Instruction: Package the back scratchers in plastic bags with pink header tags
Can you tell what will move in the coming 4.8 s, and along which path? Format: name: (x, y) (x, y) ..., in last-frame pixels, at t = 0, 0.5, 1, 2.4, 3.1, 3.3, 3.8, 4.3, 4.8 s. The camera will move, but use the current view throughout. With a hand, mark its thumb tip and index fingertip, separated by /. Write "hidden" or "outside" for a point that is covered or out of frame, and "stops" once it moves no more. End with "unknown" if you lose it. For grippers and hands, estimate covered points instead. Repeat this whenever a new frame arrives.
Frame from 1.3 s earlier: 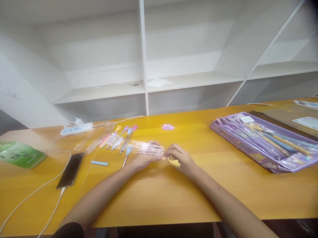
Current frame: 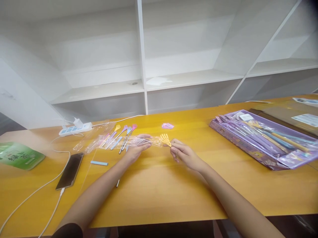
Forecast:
yellow back scratcher: (170, 145) (167, 150) (162, 150) (154, 142) (156, 143) (156, 145) (148, 139) (151, 140) (153, 142)
clear plastic bag: (139, 141) (139, 143) (141, 141) (152, 139) (155, 142) (155, 143) (148, 137) (150, 137) (151, 138)
left hand: (151, 145)/(149, 138) (154, 150)/(153, 141) (159, 155)/(159, 145) (167, 160)/(161, 155) (160, 153)/(162, 158) (158, 149)/(161, 154) (153, 146)/(153, 143) (156, 150)/(155, 145) (158, 154)/(157, 148)
right hand: (172, 147)/(171, 154) (168, 151)/(174, 151) (167, 153)/(173, 152) (163, 161)/(163, 159) (164, 159)/(163, 160) (163, 161)/(162, 162) (164, 161)/(159, 158) (162, 157)/(162, 158) (160, 155)/(164, 157)

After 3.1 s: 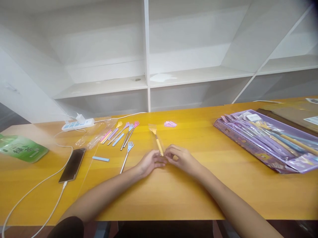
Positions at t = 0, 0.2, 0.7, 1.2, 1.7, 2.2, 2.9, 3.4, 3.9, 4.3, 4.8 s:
yellow back scratcher: (158, 141) (158, 143) (150, 137) (153, 138) (155, 139) (157, 141) (161, 139) stops
clear plastic bag: (157, 139) (157, 141) (150, 135) (152, 134) (153, 136) (156, 137) (161, 135) (161, 136) (162, 134) stops
left hand: (162, 151)/(164, 156) (160, 147)/(162, 152) (155, 144)/(154, 141) (157, 148)/(157, 142) (159, 152)/(158, 146) (159, 151)/(161, 148) (162, 155)/(159, 155) (160, 153)/(155, 155) (162, 155)/(159, 153) (163, 157)/(158, 157) (164, 160)/(158, 163)
right hand: (165, 157)/(165, 158) (165, 159)/(164, 160) (165, 159)/(161, 156) (164, 155)/(163, 156) (162, 153)/(165, 155) (162, 151)/(162, 154) (164, 148)/(164, 152) stops

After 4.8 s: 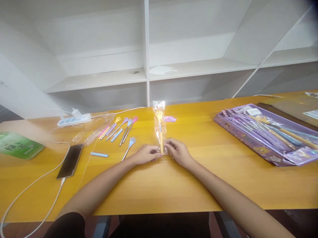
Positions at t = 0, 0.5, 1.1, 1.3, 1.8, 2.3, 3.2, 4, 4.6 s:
yellow back scratcher: (160, 132) (157, 134) (161, 156) (162, 164) (165, 177) (166, 182) (165, 174) (165, 174) (167, 178)
clear plastic bag: (160, 128) (156, 132) (160, 152) (163, 160) (164, 174) (166, 180) (164, 171) (166, 171) (167, 176)
pink header tag: hidden hidden hidden hidden hidden hidden hidden (174, 123) (164, 137)
left hand: (163, 155)/(157, 158) (161, 152)/(156, 157) (160, 153)/(157, 150) (161, 151)/(159, 147) (158, 145)/(159, 138) (154, 139)/(150, 141) (155, 144)/(155, 133) (157, 145)/(158, 136) (149, 138)/(159, 137)
right hand: (164, 144)/(165, 147) (159, 151)/(163, 152) (162, 147)/(163, 150) (164, 144)/(164, 147) (160, 156)/(159, 156) (160, 160)/(159, 159) (171, 119)/(174, 118) (176, 122)/(175, 126) (167, 136)/(167, 136)

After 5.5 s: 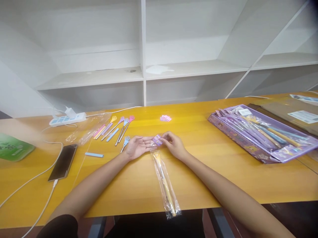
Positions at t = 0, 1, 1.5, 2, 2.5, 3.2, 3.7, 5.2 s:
clear plastic bag: (164, 180) (165, 182) (165, 182) (163, 180) (162, 181) (158, 177) (160, 179) (165, 177)
pink header tag: (158, 140) (158, 144) (158, 147) (156, 145) (156, 147) (155, 143) stops
left hand: (142, 137)/(155, 138) (145, 140)/(158, 139) (144, 138)/(157, 138) (148, 140)/(157, 136) (154, 145)/(155, 132) (153, 142)/(154, 141) (153, 144)/(156, 144) (155, 146)/(146, 143)
right hand: (160, 138)/(162, 139) (160, 141)/(160, 143) (161, 143)/(158, 143) (159, 146)/(156, 142) (159, 141)/(159, 140) (161, 143)/(160, 148) (160, 141)/(160, 147) (159, 145)/(157, 145)

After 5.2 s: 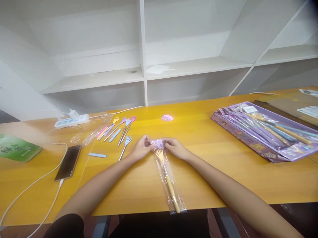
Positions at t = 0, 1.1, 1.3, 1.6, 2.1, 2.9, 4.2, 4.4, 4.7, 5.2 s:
yellow back scratcher: (167, 178) (164, 157) (162, 149) (160, 144) (187, 122) hidden hidden hidden hidden hidden
clear plastic bag: (167, 177) (163, 155) (161, 149) (159, 144) (185, 121) hidden hidden hidden hidden hidden
pink header tag: (158, 143) (147, 132) (143, 130) (140, 132) (167, 116) hidden hidden hidden hidden hidden
blue back scratcher with metal shaft: (123, 151) (123, 151) (123, 151) (123, 151) (123, 151) (123, 151) (123, 151) (123, 151) (124, 155) (158, 146)
blue handle sleeve: (115, 135) (115, 135) (115, 135) (115, 135) (115, 135) (115, 135) (116, 135) (123, 122) (128, 140) (153, 149)
left hand: (158, 146)/(148, 143) (147, 135)/(138, 136) (143, 133)/(136, 135) (141, 134)/(135, 135) (149, 143)/(147, 141) (149, 146)/(149, 145) (118, 133)/(118, 133) (122, 125)/(122, 127) (127, 148)/(125, 145) (152, 151)/(153, 153)
right hand: (161, 144)/(160, 145) (161, 147)/(162, 150) (159, 151)/(161, 148) (161, 145)/(163, 143) (192, 124)/(191, 125) (197, 121)/(195, 123) (166, 136)/(165, 137) (166, 136)/(165, 137) (167, 136)/(165, 138) (156, 150)/(154, 147)

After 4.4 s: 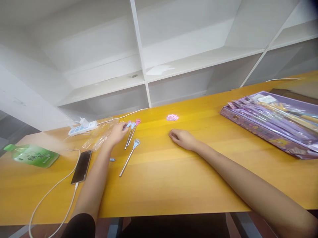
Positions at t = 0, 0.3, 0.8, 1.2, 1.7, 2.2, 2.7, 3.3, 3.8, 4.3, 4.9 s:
blue back scratcher with metal shaft: (129, 158) (129, 158) (162, 148) (167, 139) (171, 132) (169, 137) (169, 138) (168, 141) (164, 147) (162, 150) (163, 150)
blue handle sleeve: (128, 126) (134, 143) (159, 150) (150, 141) (146, 135) (148, 137) (147, 139) (149, 143) (152, 147) (153, 150) (156, 151)
left hand: (127, 129)/(128, 131) (134, 151)/(131, 148) (158, 153)/(159, 155) (149, 143)/(149, 146) (146, 137)/(146, 139) (149, 139)/(151, 137) (145, 134)/(146, 137) (146, 134)/(152, 135) (149, 138)/(155, 141) (151, 141)/(156, 145) (157, 145)/(158, 147)
right hand: (173, 137)/(171, 138) (173, 137)/(171, 138) (162, 152)/(160, 148) (173, 139)/(172, 138) (176, 135)/(177, 136) (174, 138)/(174, 138) (174, 140)/(172, 139) (173, 143)/(172, 143) (167, 149)/(167, 150) (164, 153)/(165, 155) (164, 153)/(165, 154)

